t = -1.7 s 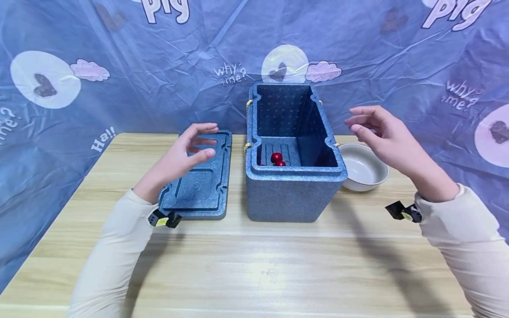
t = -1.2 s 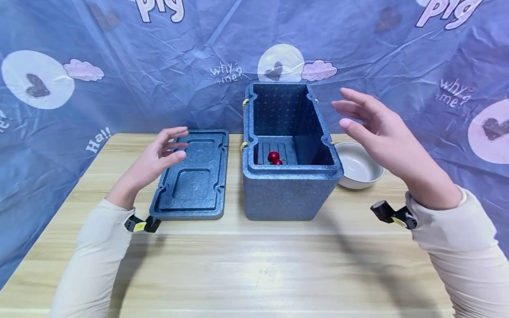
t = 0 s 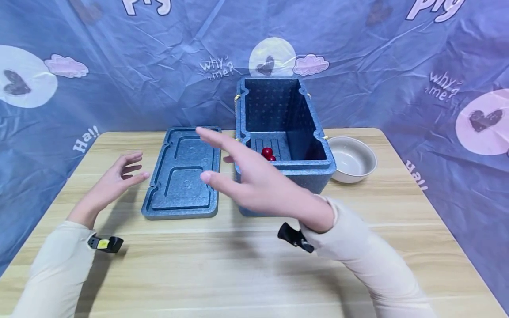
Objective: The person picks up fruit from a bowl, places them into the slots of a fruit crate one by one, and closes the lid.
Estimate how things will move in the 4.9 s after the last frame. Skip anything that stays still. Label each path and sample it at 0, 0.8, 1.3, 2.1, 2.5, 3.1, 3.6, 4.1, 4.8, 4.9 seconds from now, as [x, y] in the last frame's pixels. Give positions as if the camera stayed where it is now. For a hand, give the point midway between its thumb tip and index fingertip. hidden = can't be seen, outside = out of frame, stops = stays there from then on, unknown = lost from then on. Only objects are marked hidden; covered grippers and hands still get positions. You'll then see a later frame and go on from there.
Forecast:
blue foam box lid: [187, 169] [187, 169] [187, 169] [185, 168] [185, 166] [179, 162] [173, 157] [170, 151] stops
left hand: [145, 163] [144, 175] [148, 180] [155, 183] [153, 181] [146, 173] [137, 166] [134, 162] stops
right hand: [201, 153] [186, 182] [195, 188] [201, 191] [204, 189] [204, 189] [196, 185] [177, 175] [155, 157] [155, 157]

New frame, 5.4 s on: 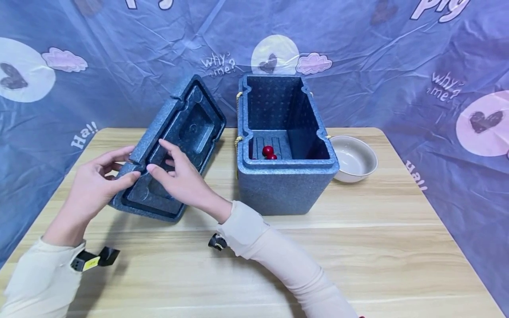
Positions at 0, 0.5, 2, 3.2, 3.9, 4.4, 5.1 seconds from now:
blue foam box lid: [173, 146] [170, 145] [166, 142] [148, 150] [145, 150] [139, 141] [146, 124]
left hand: [139, 159] [140, 161] [164, 177] [110, 172] [101, 172] [87, 167] [82, 150]
right hand: [155, 152] [158, 152] [170, 164] [180, 170] [182, 162] [181, 155] [201, 135]

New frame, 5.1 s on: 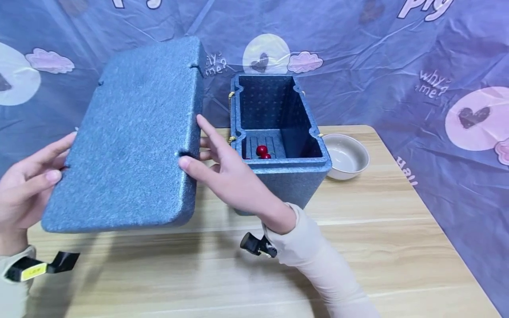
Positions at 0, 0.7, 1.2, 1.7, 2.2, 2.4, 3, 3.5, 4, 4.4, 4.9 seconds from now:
blue foam box lid: [135, 125] [184, 103] [223, 95] [253, 98] [269, 100] [271, 101] [276, 103] stops
left hand: [69, 153] [114, 128] [167, 118] [203, 112] [223, 110] [228, 112] [234, 112] [238, 103] [242, 94] stops
right hand: [192, 135] [246, 106] [281, 100] [305, 97] [319, 103] [322, 104] [326, 108] [323, 97] [318, 91] [315, 93] [314, 94]

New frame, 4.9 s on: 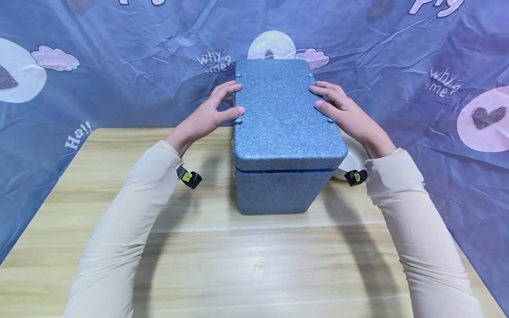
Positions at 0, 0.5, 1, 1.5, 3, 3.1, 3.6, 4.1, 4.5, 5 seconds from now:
left hand: [246, 95] [247, 95] [247, 96] [247, 95] [249, 70] [249, 70] [248, 72] [248, 72] [248, 66] [276, 95]
right hand: [320, 93] [320, 94] [320, 94] [321, 94] [313, 73] [312, 73] [311, 74] [312, 74] [317, 76] [315, 100]

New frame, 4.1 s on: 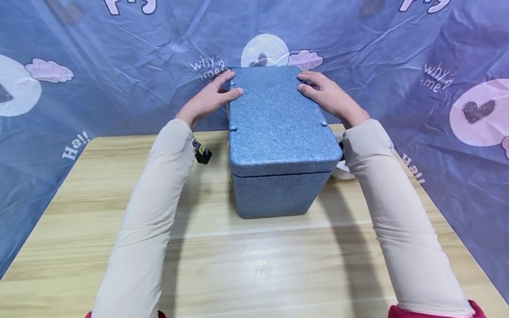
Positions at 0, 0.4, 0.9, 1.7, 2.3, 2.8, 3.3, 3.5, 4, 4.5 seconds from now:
left hand: [241, 78] [240, 73] [269, 103] unknown
right hand: [305, 77] [309, 80] [307, 106] [299, 128] [299, 131] [299, 130] [302, 110] [301, 96] [300, 82] [300, 83]

